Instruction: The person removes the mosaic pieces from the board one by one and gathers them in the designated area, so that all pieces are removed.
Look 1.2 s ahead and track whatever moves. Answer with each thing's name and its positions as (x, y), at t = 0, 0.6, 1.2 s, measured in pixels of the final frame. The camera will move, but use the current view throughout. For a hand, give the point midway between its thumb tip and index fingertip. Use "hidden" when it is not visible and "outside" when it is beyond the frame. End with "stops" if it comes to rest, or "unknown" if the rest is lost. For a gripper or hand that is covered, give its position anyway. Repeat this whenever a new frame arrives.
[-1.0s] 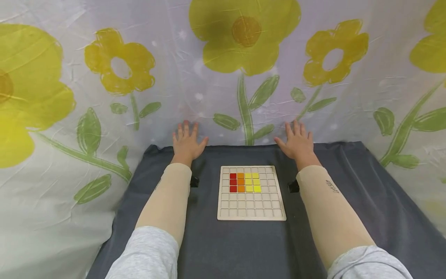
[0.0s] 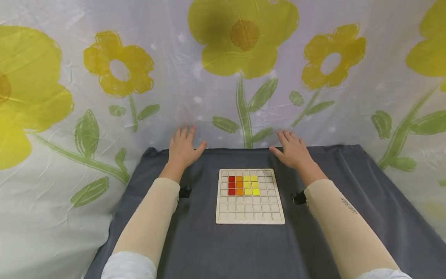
left hand: (195, 134) (202, 149) (210, 173)
right hand: (268, 139) (257, 151) (239, 168)

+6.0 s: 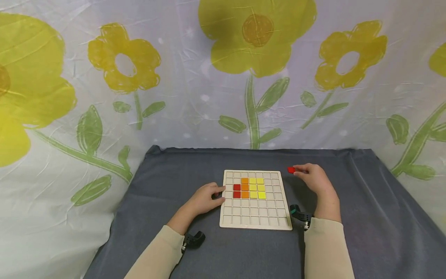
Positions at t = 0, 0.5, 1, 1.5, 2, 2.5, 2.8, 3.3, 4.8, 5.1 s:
red square mosaic tile: (291, 170) (292, 179) (289, 182) stops
right hand: (287, 169) (288, 178) (286, 181) (286, 173) (279, 164) (253, 168) (244, 173) (239, 182) stops

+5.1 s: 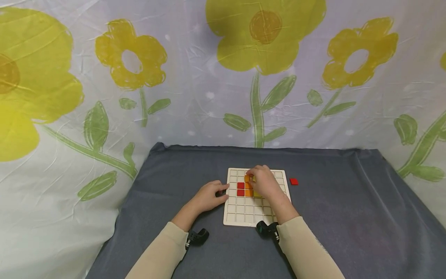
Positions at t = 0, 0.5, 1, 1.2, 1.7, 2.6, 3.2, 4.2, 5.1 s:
orange square mosaic tile: (247, 178) (254, 171) (268, 163) (275, 161) (289, 162) (307, 174) (305, 181) stops
right hand: (242, 178) (249, 171) (265, 163) (272, 162) (285, 162) (303, 172) (302, 181) (295, 164) (263, 167)

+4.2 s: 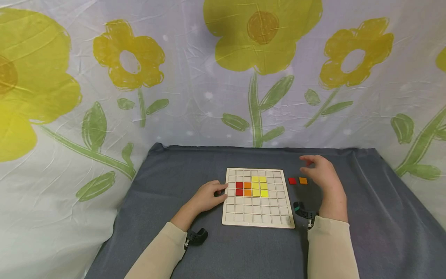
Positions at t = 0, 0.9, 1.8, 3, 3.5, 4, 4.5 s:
yellow square mosaic tile: (255, 178) (255, 178) (255, 178) (255, 178) (255, 175) (263, 167) (275, 163)
right hand: (293, 163) (261, 166) (247, 177) (251, 177) (251, 175) (259, 167) (270, 163)

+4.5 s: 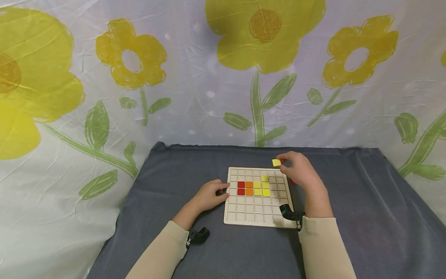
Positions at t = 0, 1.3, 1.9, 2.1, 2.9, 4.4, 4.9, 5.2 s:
yellow square mosaic tile: (277, 162) (308, 164) (319, 173) (320, 176) (317, 181) hidden (318, 181) (318, 181)
right hand: (272, 162) (304, 163) (315, 172) (316, 176) (315, 177) (283, 160) (268, 166) (261, 171)

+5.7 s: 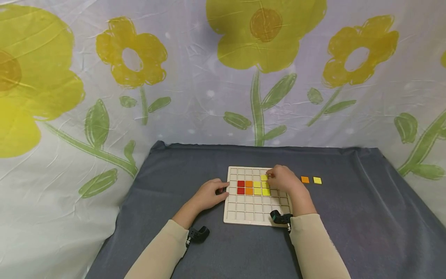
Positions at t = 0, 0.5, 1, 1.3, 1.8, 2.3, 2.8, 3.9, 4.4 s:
yellow square mosaic tile: (264, 177) (264, 177) (263, 176) (265, 175) (270, 167) (281, 162) (292, 159) (324, 162) (328, 170)
right hand: (260, 177) (260, 176) (260, 175) (260, 173) (267, 166) (277, 161) (289, 159) (321, 162) (325, 170)

